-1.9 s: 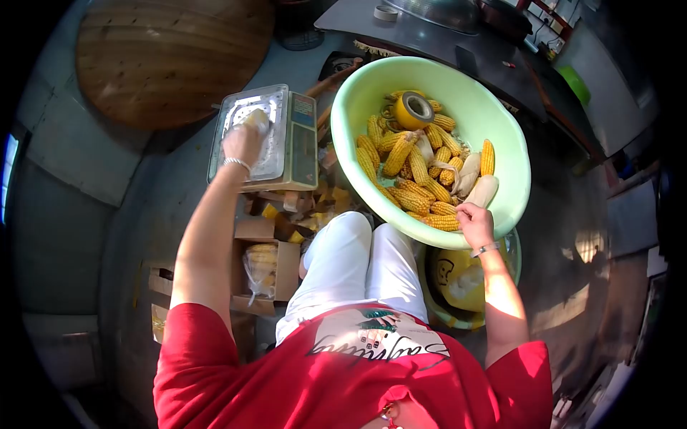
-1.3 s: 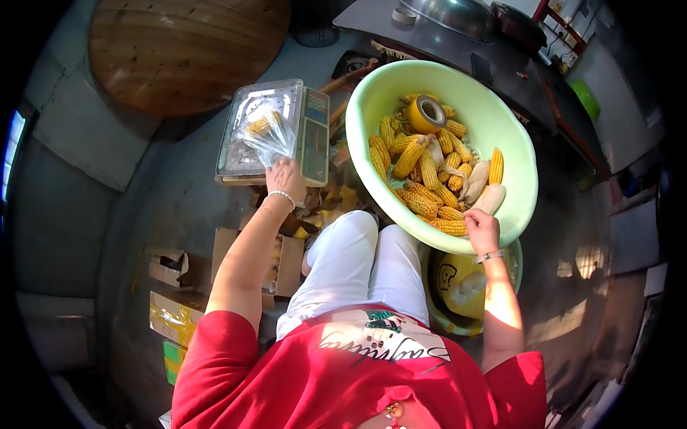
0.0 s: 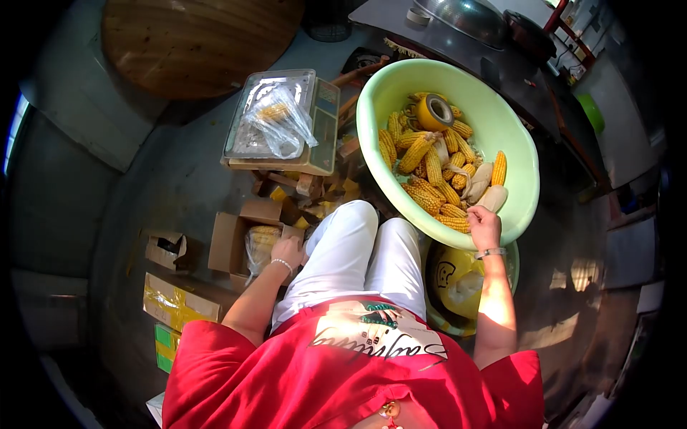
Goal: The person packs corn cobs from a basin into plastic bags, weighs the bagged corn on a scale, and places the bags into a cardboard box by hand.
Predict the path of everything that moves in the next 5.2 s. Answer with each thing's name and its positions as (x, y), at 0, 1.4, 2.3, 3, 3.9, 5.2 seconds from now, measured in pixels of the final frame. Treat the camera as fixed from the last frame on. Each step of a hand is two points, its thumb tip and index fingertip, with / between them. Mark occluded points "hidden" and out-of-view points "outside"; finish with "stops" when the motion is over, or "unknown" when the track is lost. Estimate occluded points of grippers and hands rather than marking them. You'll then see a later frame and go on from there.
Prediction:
left hand: (301, 248)/(298, 245) (301, 266)/(298, 266) (305, 246)/(304, 245) (306, 214)/(305, 210) (301, 149)/(299, 122) (318, 111)/(315, 111)

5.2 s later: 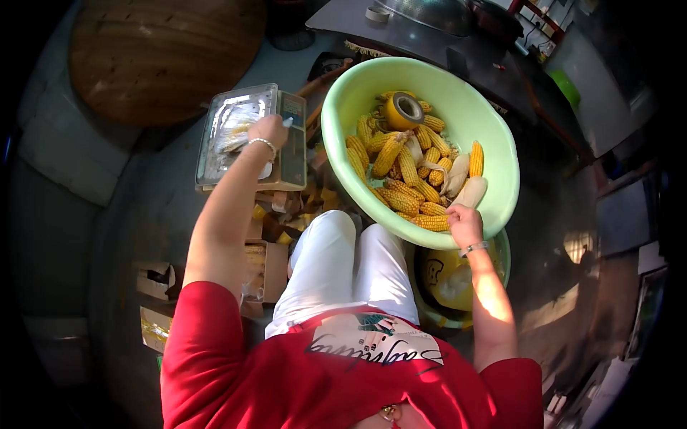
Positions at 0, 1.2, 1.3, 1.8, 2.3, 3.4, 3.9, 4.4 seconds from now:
clear plastic bag of corn: (238, 131) (424, 203) (426, 205) (412, 198) (406, 203) stops
left hand: (281, 128)/(279, 128) (431, 188)/(425, 182) (438, 192)/(431, 186) (433, 175)/(433, 167) (436, 182)/(439, 174) (409, 191)/(414, 194) (390, 181)/(388, 179) (410, 201)/(409, 190)
right hand: (452, 215)/(447, 212) (456, 210)/(453, 197) (454, 205)/(454, 185) (446, 183)/(435, 183) (413, 186)/(408, 184) (416, 181)/(417, 180) (411, 194)/(410, 194) (413, 181)/(414, 179)

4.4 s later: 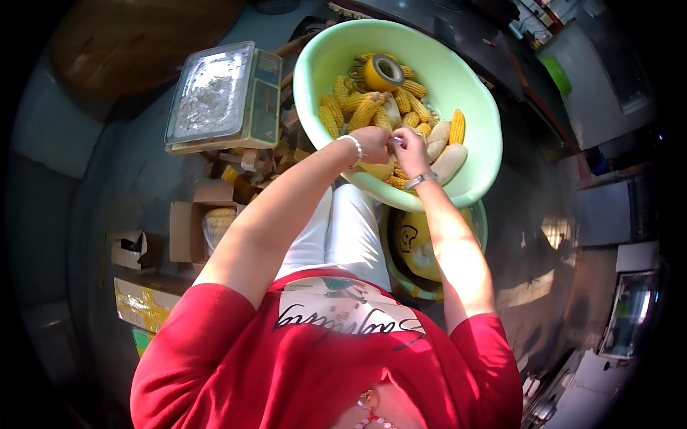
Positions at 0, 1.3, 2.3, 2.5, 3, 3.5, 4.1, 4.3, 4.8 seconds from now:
clear plastic bag of corn: (378, 164) (250, 138) (211, 244) (219, 250) stops
left hand: (384, 160)/(384, 148) (232, 90)/(242, 102) (200, 245)/(202, 247) (212, 258)/(212, 262) (206, 248)/(209, 250) (211, 264)/(208, 267) (234, 265)/(227, 260) (238, 266)/(230, 264) (230, 265)/(227, 264)
right hand: (389, 140)/(390, 138) (383, 169)/(382, 166) (387, 169)/(386, 166) (389, 171)/(387, 168) (393, 171)/(390, 168) stops

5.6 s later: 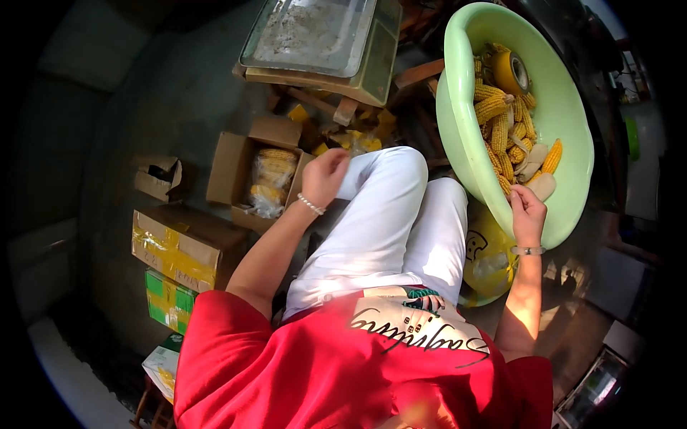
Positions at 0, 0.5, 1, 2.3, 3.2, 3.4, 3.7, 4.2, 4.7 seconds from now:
thin clear plastic bag: hidden hidden (518, 281) (490, 263) (536, 277) (543, 260) (483, 239) (515, 231) (529, 249)
left hand: (345, 162)/(345, 155) (530, 179)/(525, 175) (531, 168)/(526, 162) (528, 169)/(526, 161) (541, 257)/(557, 220) (535, 275)/(540, 249) (498, 227)/(495, 233) (504, 211)/(510, 220) (519, 272)/(537, 239)
right hand: (513, 193)/(512, 187) (526, 199)/(523, 193) (547, 247)/(547, 241) (503, 264)/(505, 264) (566, 277)/(564, 271) (551, 251)/(551, 245) (566, 235)/(567, 229) (530, 238)/(520, 242) (541, 236)/(532, 252)

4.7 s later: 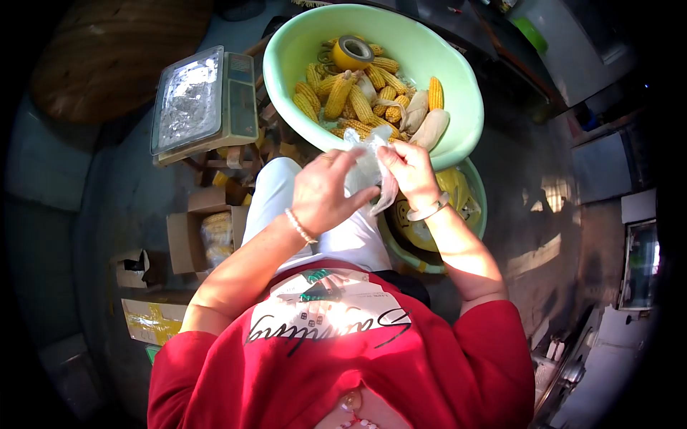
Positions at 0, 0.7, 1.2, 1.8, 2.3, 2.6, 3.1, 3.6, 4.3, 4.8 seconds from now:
thin clear plastic bag: (370, 166) (355, 159) (342, 172) (364, 167) (362, 159) (375, 142) (374, 130) (379, 131) (366, 141) (373, 135)
left hand: (371, 190)/(361, 152) (295, 142)/(304, 143) (328, 146)/(332, 152) (328, 160)/(322, 157) (332, 155)/(326, 160) (348, 146)/(342, 134) (348, 121)/(348, 120) (361, 127)/(349, 129) (355, 125)/(350, 130) (352, 122)/(347, 126)
right hand: (377, 149)/(388, 169) (407, 157)/(416, 172) (356, 167)/(353, 145) (401, 150)/(396, 129) (386, 153)/(385, 130) (395, 157)/(393, 121) (384, 143)/(373, 117) (363, 73)/(358, 69) (325, 115)/(337, 111) (339, 100)/(344, 103)

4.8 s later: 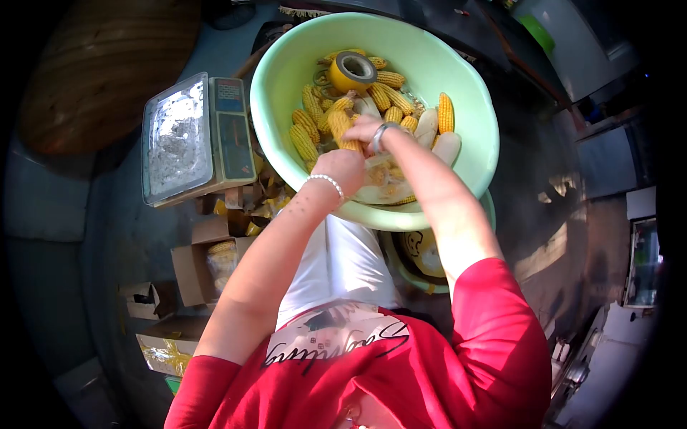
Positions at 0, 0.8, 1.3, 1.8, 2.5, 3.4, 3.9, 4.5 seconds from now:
thin clear plastic bag: (382, 182) (368, 174) (365, 168) (368, 167) (382, 159) (383, 162) (383, 156) (235, 60)
large yellow corn cob: (342, 130) (363, 162) (358, 159) (366, 158) (368, 156) (375, 167) (378, 168) (241, 85)
left hand: (358, 169)/(352, 172) (356, 157)/(347, 163) (349, 151)/(343, 158) (351, 150)/(344, 156) (343, 135)/(346, 133) (377, 137)/(374, 131) (390, 124)/(383, 112) outside
right hand: (342, 138)/(347, 137) (374, 164)/(358, 149) (360, 165)/(354, 150) (381, 161)/(390, 151) (425, 137)/(418, 134) (397, 150)/(390, 142) (405, 143)/(400, 135) (406, 143)/(399, 139)

